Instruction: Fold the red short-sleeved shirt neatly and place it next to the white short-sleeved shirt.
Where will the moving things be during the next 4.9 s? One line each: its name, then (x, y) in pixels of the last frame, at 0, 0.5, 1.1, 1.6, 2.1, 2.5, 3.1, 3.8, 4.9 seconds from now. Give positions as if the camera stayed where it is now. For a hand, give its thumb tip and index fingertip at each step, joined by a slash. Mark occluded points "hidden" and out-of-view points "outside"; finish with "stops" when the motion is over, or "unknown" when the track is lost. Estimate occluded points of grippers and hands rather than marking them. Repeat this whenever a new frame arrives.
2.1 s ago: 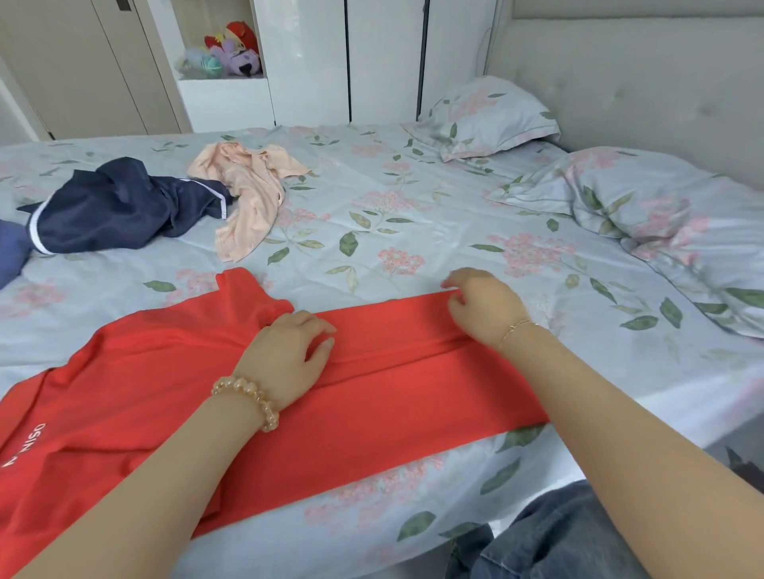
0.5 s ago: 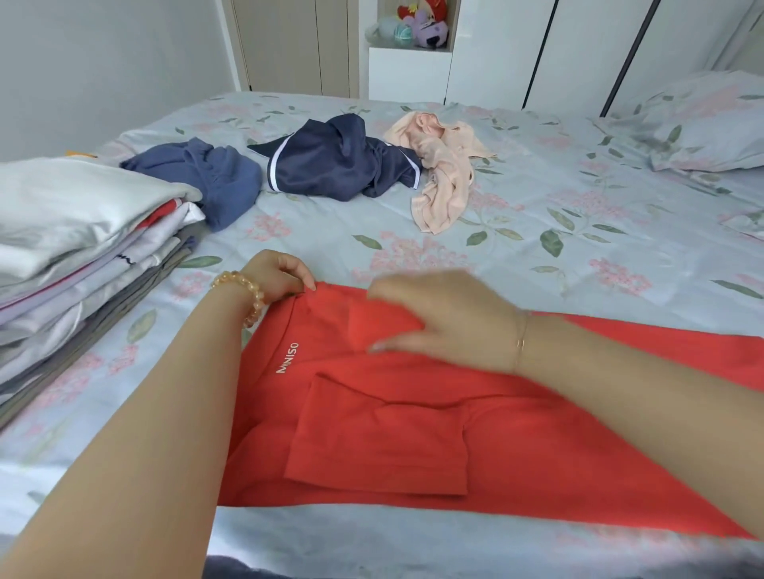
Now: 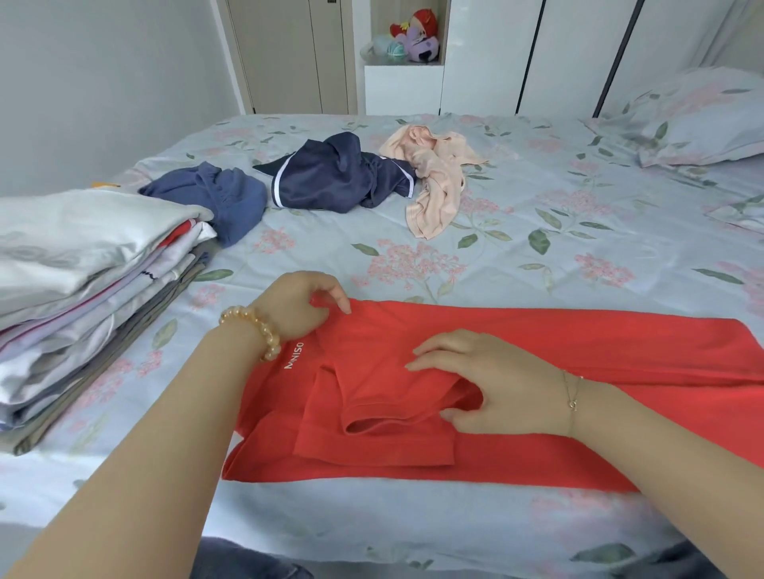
red polo shirt: (477, 444) (491, 397) (490, 409) (530, 421) (478, 381) (516, 393) (511, 401) (371, 398) (323, 271)
left hand: (321, 311)/(347, 309) (342, 292)/(364, 334) (345, 326)/(343, 303) (370, 348)/(366, 315) (753, 458)/(726, 420) outside (709, 366)/(710, 373) (276, 428)/(249, 392) (157, 254)/(223, 244)
right hand: (435, 408)/(402, 362) (414, 306)/(420, 310) (426, 315)/(431, 283) (477, 367)/(440, 343) (748, 338)/outside (730, 351)/(758, 358) (732, 232)/(755, 233) (306, 319)/(323, 298) (336, 28)/(303, 81)

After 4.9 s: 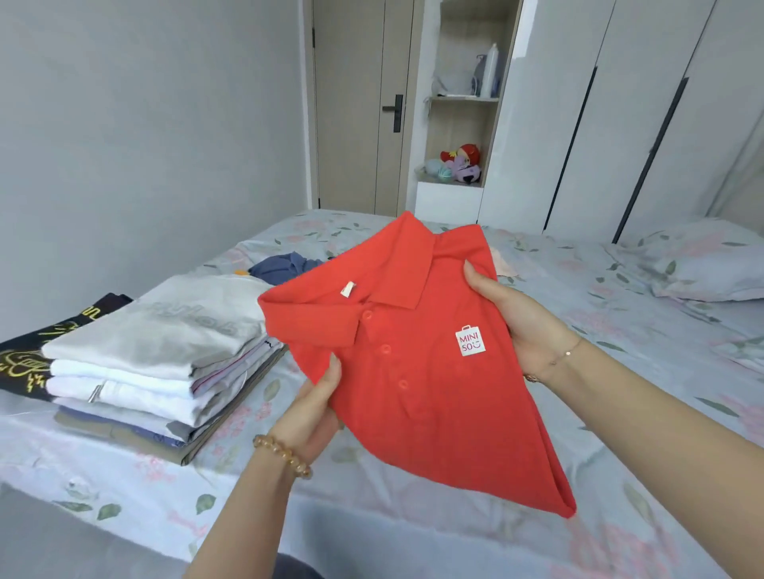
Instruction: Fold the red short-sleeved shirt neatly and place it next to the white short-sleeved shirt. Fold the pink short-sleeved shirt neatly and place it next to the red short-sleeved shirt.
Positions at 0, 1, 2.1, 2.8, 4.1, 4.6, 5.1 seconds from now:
red polo shirt: (430, 370) (183, 328) (197, 327) (199, 325) (228, 296) stops
pink short-sleeved shirt: (501, 265) (501, 265) (501, 265) (501, 265) (501, 265) (477, 281) (485, 319)
left hand: (338, 348)/(357, 340) (170, 226)/(164, 233) (111, 303)/(90, 319) (186, 325)/(182, 297) (458, 379)/(447, 353) (456, 381)/(446, 356) (444, 377)/(444, 365)
right hand: (460, 264)/(436, 277) (250, 261)/(235, 267) (181, 348)/(209, 324) (198, 333)/(213, 309) (495, 394)/(498, 371) (462, 330)/(460, 327) (496, 395)/(488, 398)

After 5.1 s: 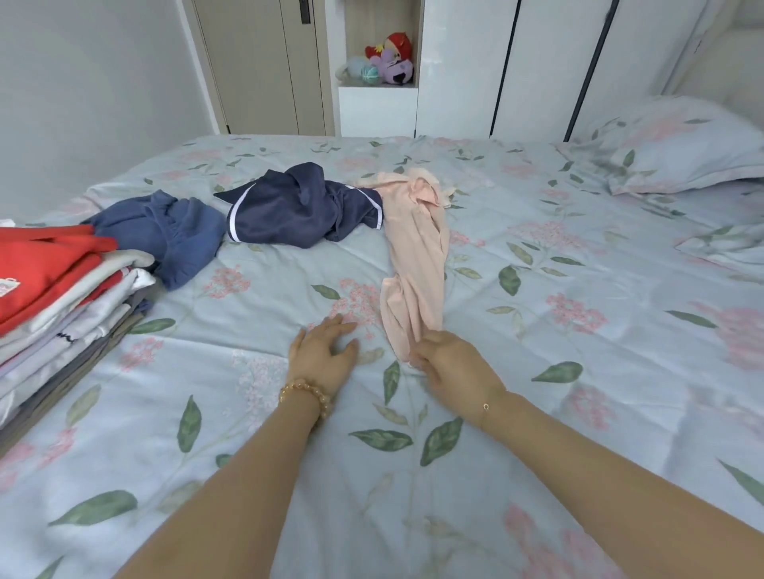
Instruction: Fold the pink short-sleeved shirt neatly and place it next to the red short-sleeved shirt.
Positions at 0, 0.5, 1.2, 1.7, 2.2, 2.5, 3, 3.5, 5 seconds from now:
pink short-sleeved shirt: (415, 251) (418, 329) (463, 448) (439, 492) (448, 477) (430, 494) (422, 468) (399, 500) (411, 410)
left hand: (357, 341)/(358, 323) (417, 397)/(379, 362) outside (401, 403)/(395, 367) (372, 510)/(344, 495) (337, 432)/(291, 487) (269, 414)/(254, 422) (249, 430)/(245, 424) (258, 239)/(240, 272)
right hand: (426, 358)/(416, 362) (407, 546)/(396, 544) (445, 391)/(471, 340) outside/(425, 551) (459, 439)/(438, 432) (450, 536)/(472, 552) (435, 413)/(439, 407) (405, 421)/(385, 383) (626, 226)/(606, 246)

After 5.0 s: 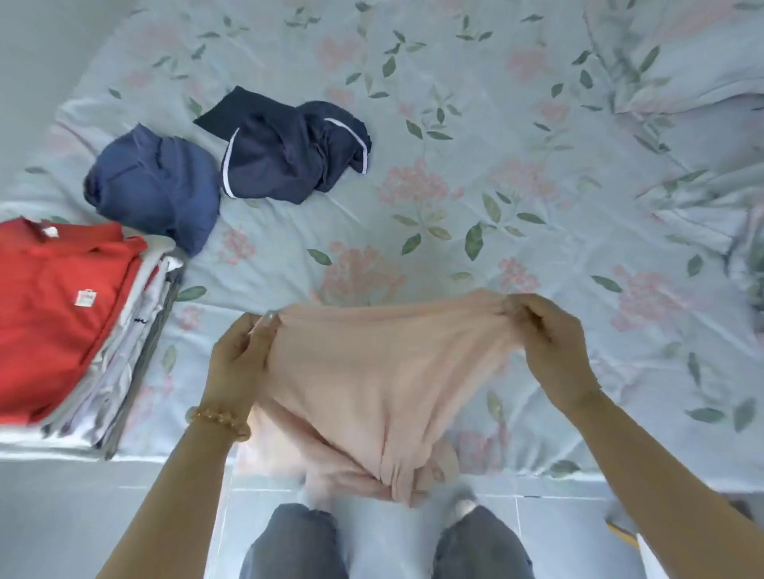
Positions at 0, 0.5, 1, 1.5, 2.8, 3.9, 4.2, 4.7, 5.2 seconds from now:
pink short-sleeved shirt: (376, 388) hidden hidden hidden (369, 318) (418, 301) (423, 306) (426, 313) (448, 314)

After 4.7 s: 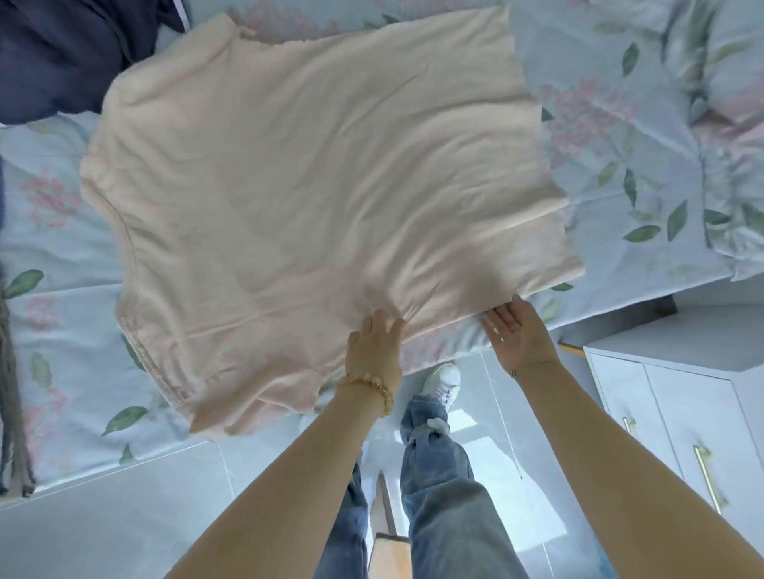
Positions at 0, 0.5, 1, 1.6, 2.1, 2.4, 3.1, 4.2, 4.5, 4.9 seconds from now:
pink short-sleeved shirt: (334, 215) (362, 208) (361, 173) (364, 150) (348, 161) (336, 173) (248, 158) (302, 144) (283, 138) (297, 144)
left hand: (387, 351)/(401, 316) (365, 354)/(380, 348) (351, 299)/(352, 290) (420, 232)/(413, 203) (405, 241)/(408, 218) (233, 316)/(241, 294) (172, 353)/(169, 326) (193, 168)/(183, 170) (143, 254)/(145, 249) (205, 271)/(220, 244)
right hand: (507, 296)/(496, 293) (579, 290)/(585, 309) (584, 229)/(586, 232) (483, 202)/(482, 177) (497, 227)/(489, 202) (344, 355)/(350, 339) (194, 202)/(196, 204) (246, 186)/(256, 187) (255, 250)/(241, 250) (289, 274)/(274, 255)

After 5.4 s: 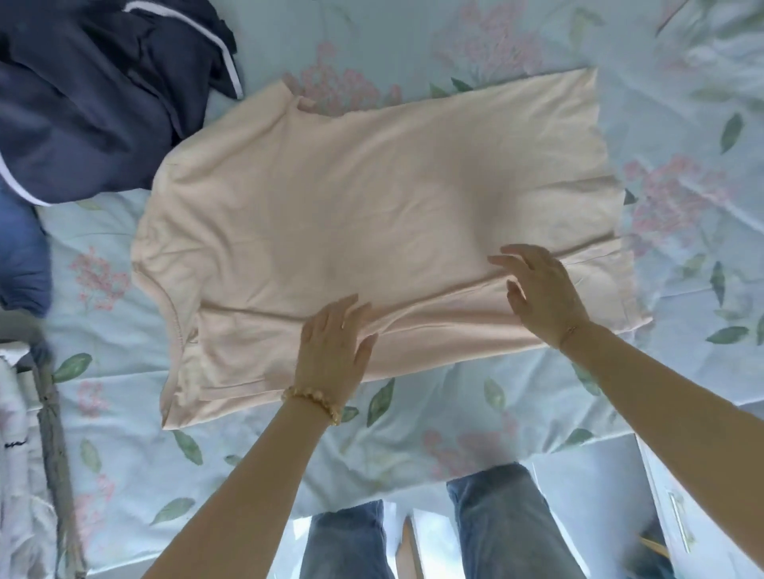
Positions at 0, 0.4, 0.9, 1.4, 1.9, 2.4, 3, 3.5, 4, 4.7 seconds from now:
pink short-sleeved shirt: (394, 245) (404, 236) (451, 228) (449, 225) (407, 277) (402, 284) (399, 290) (338, 287) (357, 288) (371, 285)
left hand: (370, 333)/(366, 306) (428, 286)/(424, 290) (452, 160)/(450, 139) (448, 131)/(447, 121) (465, 305)/(473, 297) (506, 249)/(484, 207) (270, 164)/(258, 147) (253, 180)/(240, 185) (223, 360)/(222, 343) (167, 266)/(158, 255)
right hand: (519, 291)/(497, 263) (588, 255)/(600, 256) (596, 123)/(581, 108) (616, 96)/(606, 92) (655, 280)/(643, 269) (553, 222)/(556, 183) (372, 196)/(385, 193) (316, 214)/(328, 206) (325, 347)/(313, 340) (308, 274)/(308, 235)

